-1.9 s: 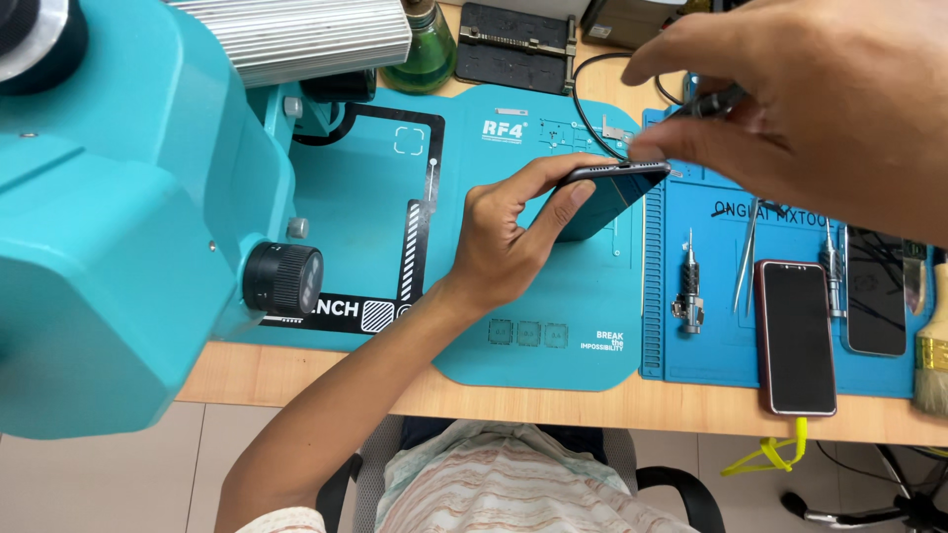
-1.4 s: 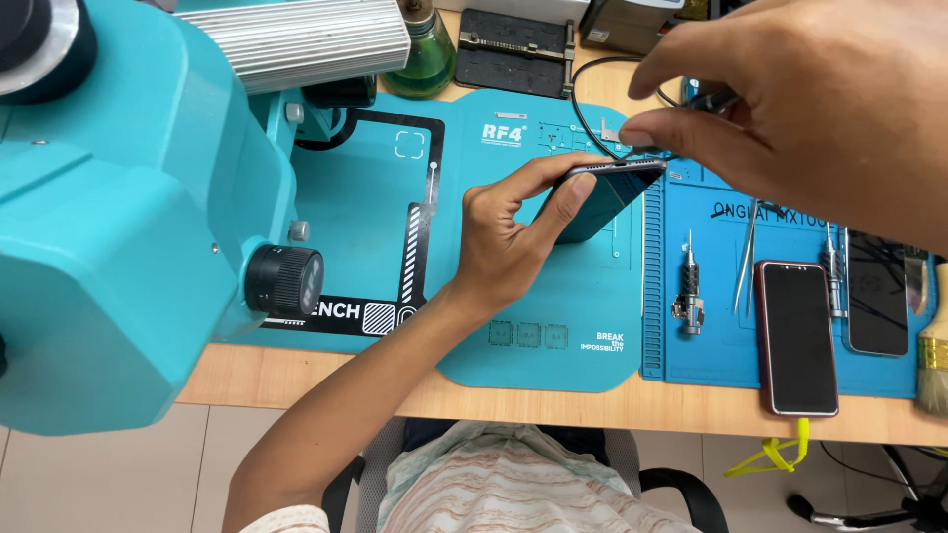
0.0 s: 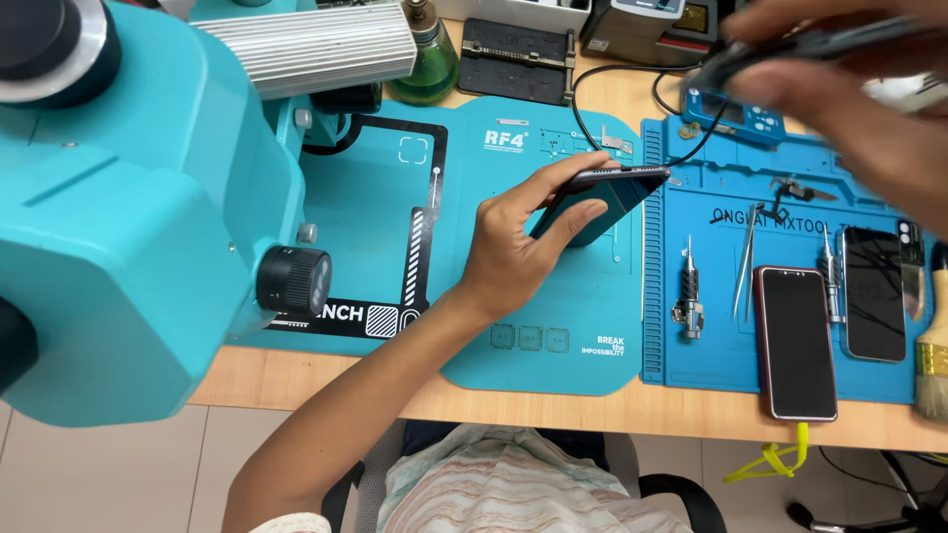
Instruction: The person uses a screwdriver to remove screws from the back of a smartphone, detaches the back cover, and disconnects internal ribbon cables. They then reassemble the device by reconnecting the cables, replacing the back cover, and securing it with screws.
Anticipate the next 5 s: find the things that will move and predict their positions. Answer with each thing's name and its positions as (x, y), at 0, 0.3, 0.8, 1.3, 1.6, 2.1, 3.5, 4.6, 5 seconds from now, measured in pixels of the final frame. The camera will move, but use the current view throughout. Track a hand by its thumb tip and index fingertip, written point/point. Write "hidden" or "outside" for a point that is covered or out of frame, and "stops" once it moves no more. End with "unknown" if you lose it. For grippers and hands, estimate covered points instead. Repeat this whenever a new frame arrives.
black smartphone: (610, 201) (604, 187) (626, 229) (627, 262) (638, 279) (624, 262) (630, 245) (637, 227) (523, 207)
dark gray precision screwdriver: (800, 46) (732, 203) (702, 208) stops
left hand: (596, 212)/(603, 164) (591, 201)/(595, 160) (619, 222)/(619, 150) (626, 251)/(619, 161) (637, 266)/(629, 169) (630, 263)/(618, 176) (642, 281)/(612, 156) (611, 249)/(569, 180) (449, 204)/(498, 104)
right hand: (752, 99)/(749, 90) (729, 229)/(740, 193) (730, 215)/(721, 178) (656, 216)/(630, 204) (642, 205)/(657, 231) (667, 240)/(644, 218) (701, 217)/(692, 200) (696, 182)/(721, 177) (621, 244)/(605, 244)

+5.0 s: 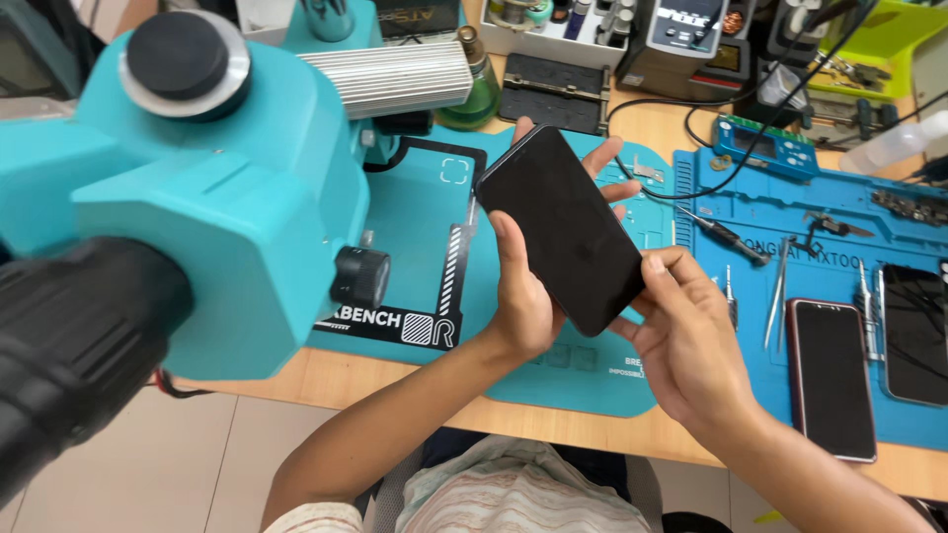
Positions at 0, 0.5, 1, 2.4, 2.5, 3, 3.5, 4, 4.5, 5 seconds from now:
black smartphone: (561, 230) (576, 256) (650, 260) (586, 289) (595, 285) (568, 250) (576, 230) (591, 260) (600, 255) (616, 273)
left hand: (497, 223)/(542, 135) (565, 219)/(624, 186) (633, 273)/(626, 208) (569, 225)/(630, 212) (575, 228)/(640, 217) (544, 203)/(606, 192) (537, 197)/(576, 164) (553, 202)/(609, 165) (562, 201)/(626, 168) (594, 222)/(657, 202)
right hand: (654, 269)/(638, 268) (540, 345)/(578, 187) (690, 255)/(650, 233) (573, 237)/(640, 107) (606, 157)/(683, 55) (525, 280)/(587, 136) (479, 363)/(530, 188) (837, 351)/(878, 220) (639, 396)/(661, 328) (564, 385)/(587, 278)

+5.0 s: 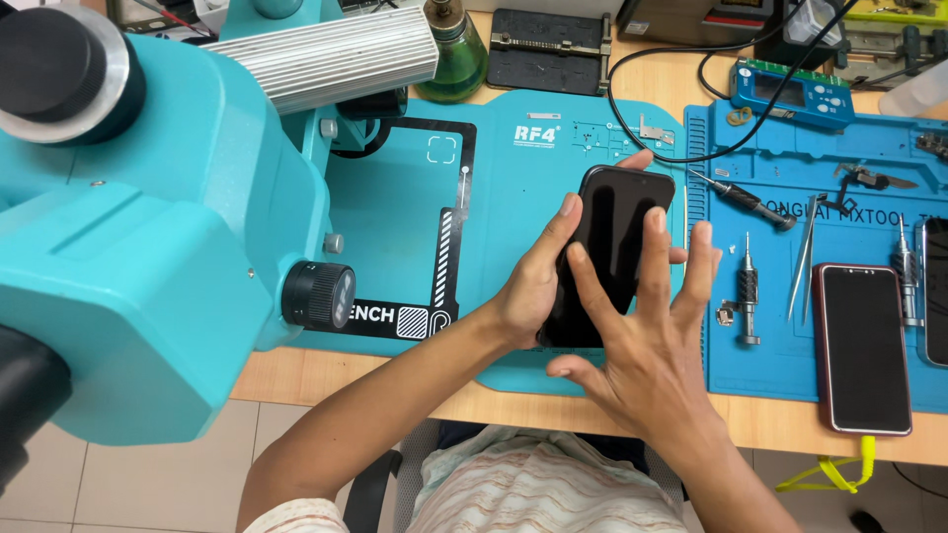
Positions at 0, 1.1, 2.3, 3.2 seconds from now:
black smartphone: (607, 255) (580, 230) (643, 320) (587, 243)
left hand: (578, 201)/(651, 171) (535, 177)/(604, 136) (642, 266)/(717, 271) (552, 184)/(635, 152)
right hand: (555, 379)/(576, 261) (535, 405)/(557, 296) (768, 233)/(741, 237) (709, 295)/(717, 305)

